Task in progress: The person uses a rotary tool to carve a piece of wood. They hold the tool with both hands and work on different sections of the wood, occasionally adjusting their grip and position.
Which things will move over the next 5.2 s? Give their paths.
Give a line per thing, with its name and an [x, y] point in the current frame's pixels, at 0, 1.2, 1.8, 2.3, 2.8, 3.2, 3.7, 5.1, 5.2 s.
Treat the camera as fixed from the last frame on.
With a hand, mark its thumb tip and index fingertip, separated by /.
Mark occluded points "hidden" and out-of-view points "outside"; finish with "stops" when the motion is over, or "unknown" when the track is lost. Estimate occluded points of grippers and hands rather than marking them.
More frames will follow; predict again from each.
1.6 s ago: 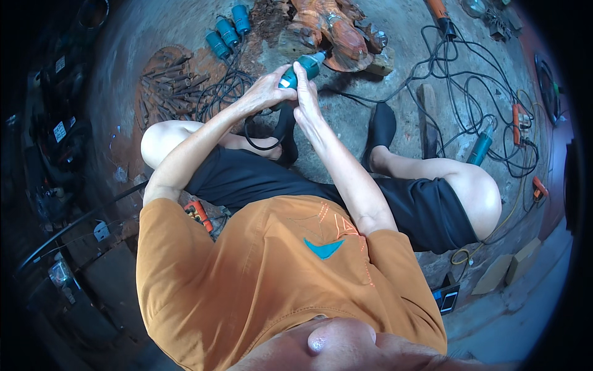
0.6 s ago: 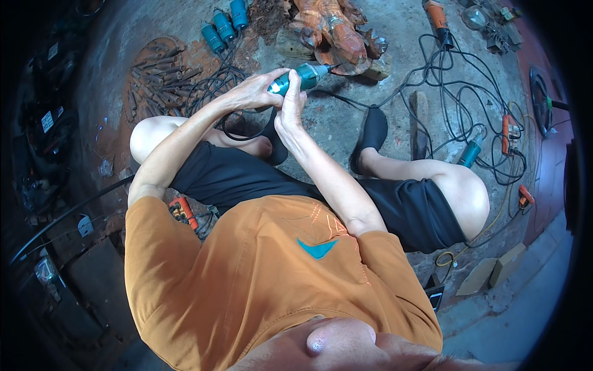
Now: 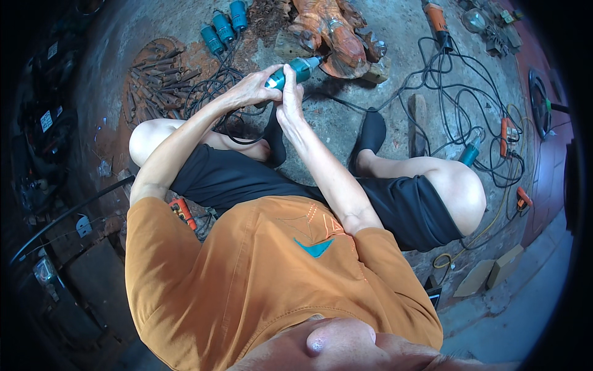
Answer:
teal corded rotary tool: [291, 74] [286, 79] [293, 84] [339, 70] [398, 68] [393, 70] [387, 70] [375, 77] [378, 74]
reddish carved wooden statue: [323, 24] [323, 24] [323, 24] [323, 24] [323, 24] outside outside [296, 7] [294, 6]
left hand: [280, 98]/[279, 67] [271, 103]/[276, 69] [275, 113]/[286, 76] [272, 56]/[278, 50] [295, 41]/[276, 38] [310, 38]/[286, 37] [315, 37]/[287, 39] [289, 35]/[268, 37] [287, 36]/[264, 36]
right hand: [289, 66]/[283, 72] [283, 72]/[278, 76] [282, 81]/[287, 78] [341, 55]/[340, 54] [402, 54]/[397, 54] [397, 58]/[393, 58] [392, 58]/[388, 60] [377, 59]/[371, 62] [380, 58]/[376, 61]

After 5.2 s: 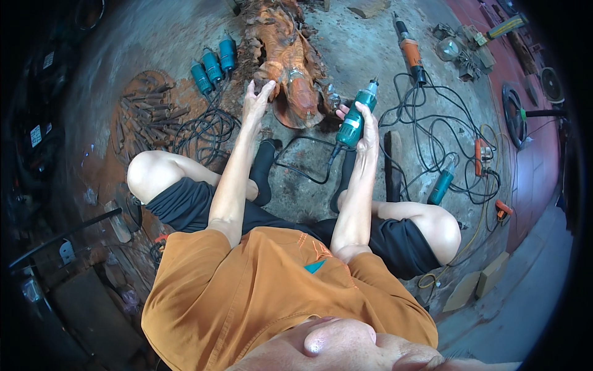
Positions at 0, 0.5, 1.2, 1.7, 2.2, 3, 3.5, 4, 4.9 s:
teal corded rotary tool: [357, 118] [391, 103] [377, 146] [358, 150] [356, 148] [358, 150] [360, 145] [358, 150] [355, 143]
left hand: [275, 82]/[252, 80] [340, 136]/[339, 122] [390, 168]/[391, 164] [369, 162]/[372, 163] [365, 162]/[368, 163] [365, 163]/[369, 166] [365, 158]/[369, 160] [365, 163]/[369, 167] [362, 158]/[366, 161]
right hand: [360, 103]/[355, 105] [382, 91]/[386, 91] [375, 163]/[379, 143] [358, 162]/[360, 142] [355, 161]/[359, 145] [355, 162]/[360, 148] [356, 155]/[361, 141] [356, 161]/[361, 148] [352, 157]/[358, 143]

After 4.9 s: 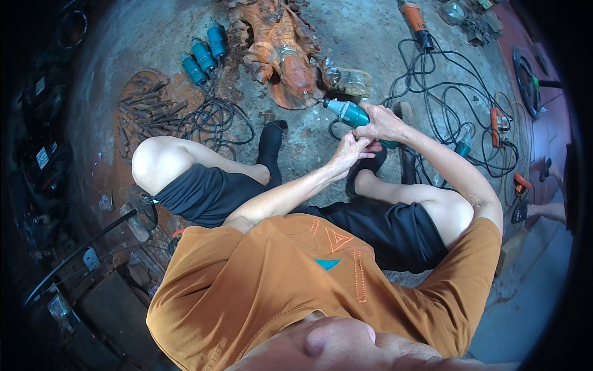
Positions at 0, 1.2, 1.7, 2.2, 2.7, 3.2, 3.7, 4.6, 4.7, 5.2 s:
teal corded rotary tool: [361, 119] [357, 117] [357, 120] [356, 116] [378, 134] [293, 94] [207, 70] [258, 43] [263, 41] [275, 33]
left hand: [370, 134]/[375, 137] [361, 131]/[367, 134] [361, 133]/[366, 137] [361, 130]/[365, 134] [378, 150]/[376, 147] [294, 139]/[269, 101] [193, 133]/[177, 79] [219, 51]/[231, 18] [228, 43]/[240, 12] [254, 26]/[265, 4]
right hand: [359, 133]/[365, 117] [350, 129]/[359, 116] [350, 132]/[358, 121] [350, 129]/[360, 117] [370, 138]/[369, 130] [284, 84]/[284, 82] [210, 55]/[204, 51] [281, 37]/[249, 35] [285, 37]/[254, 33] [298, 31]/[267, 29]

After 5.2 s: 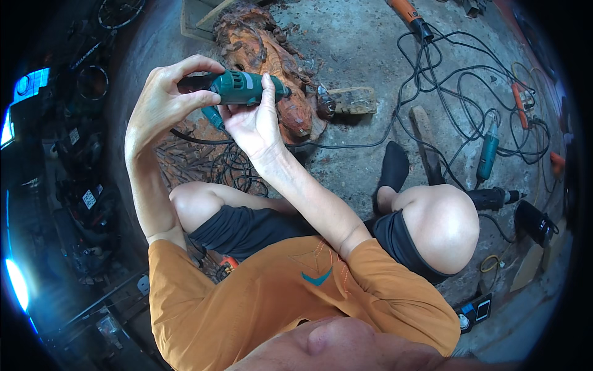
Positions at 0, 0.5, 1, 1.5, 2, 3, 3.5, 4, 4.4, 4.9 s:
teal corded rotary tool: [246, 88] [260, 73] [260, 77] [259, 79] [260, 75] [257, 78] [257, 82] [256, 80] [257, 83] [251, 82]
left hand: [216, 98]/[221, 72] [238, 71]/[247, 44] [236, 76]/[245, 49] [229, 74]/[238, 51] [233, 73]/[244, 47] [231, 76]/[242, 52] [227, 83]/[237, 54] [227, 83]/[234, 59] [226, 85]/[233, 59] [220, 86]/[228, 62]
right hand: [272, 75]/[247, 79] [288, 65]/[256, 65] [288, 69]/[257, 70] [285, 72]/[254, 70] [285, 69]/[254, 67] [284, 70]/[252, 69] [283, 72]/[255, 71] [279, 72]/[254, 73] [282, 73]/[253, 74] [277, 72]/[249, 73]

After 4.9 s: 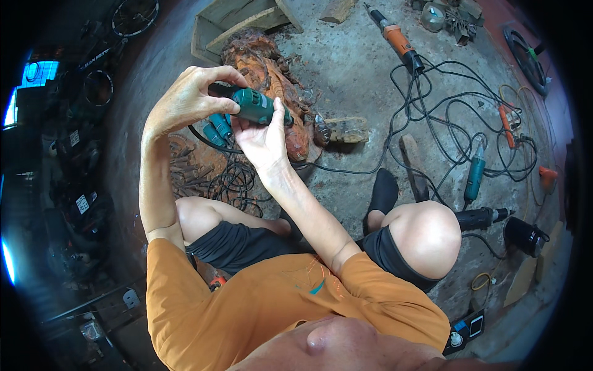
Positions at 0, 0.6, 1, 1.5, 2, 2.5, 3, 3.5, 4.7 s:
teal corded rotary tool: [258, 107] [261, 108] [262, 110] [256, 109] [260, 108] [262, 113] [235, 125] [215, 161] [227, 149]
left hand: [233, 107]/[241, 86] [238, 109]/[246, 86] [238, 110]/[247, 90] [234, 111]/[241, 87] [237, 109]/[245, 89] [238, 113]/[246, 91] [202, 142]/[201, 112] [196, 189]/[196, 159] [208, 175]/[210, 140]
right hand: [281, 99]/[256, 98] [285, 99]/[258, 98] [286, 100]/[260, 101] [280, 98]/[254, 99] [283, 100]/[256, 100] [285, 102]/[258, 102] [256, 112]/[232, 114] [227, 144]/[213, 151] [244, 132]/[225, 135]

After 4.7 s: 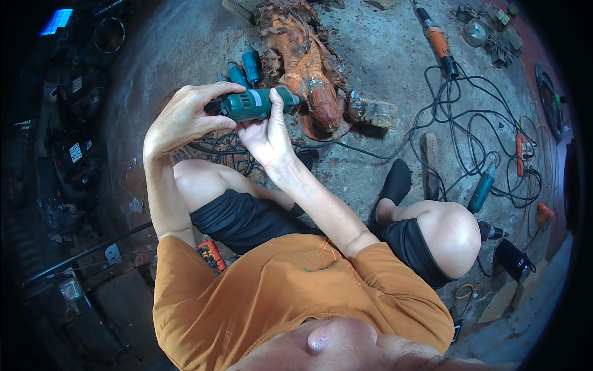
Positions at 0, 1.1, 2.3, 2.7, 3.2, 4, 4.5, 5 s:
teal corded rotary tool: [257, 104] [254, 108] [253, 114] [256, 106] [256, 110] [254, 109] [256, 112] [252, 115]
left hand: [233, 128]/[242, 89] [229, 132]/[238, 95] [222, 139]/[234, 100] [233, 132]/[240, 94] [233, 136]/[241, 97] [230, 133]/[238, 97] [232, 135]/[240, 100] [224, 141]/[233, 103]
right hand: [277, 90]/[252, 90] [275, 92]/[249, 94] [276, 98]/[248, 100] [276, 91]/[250, 92] [278, 95]/[253, 98] [275, 93]/[251, 96] [275, 97]/[253, 100] [272, 100]/[247, 102]

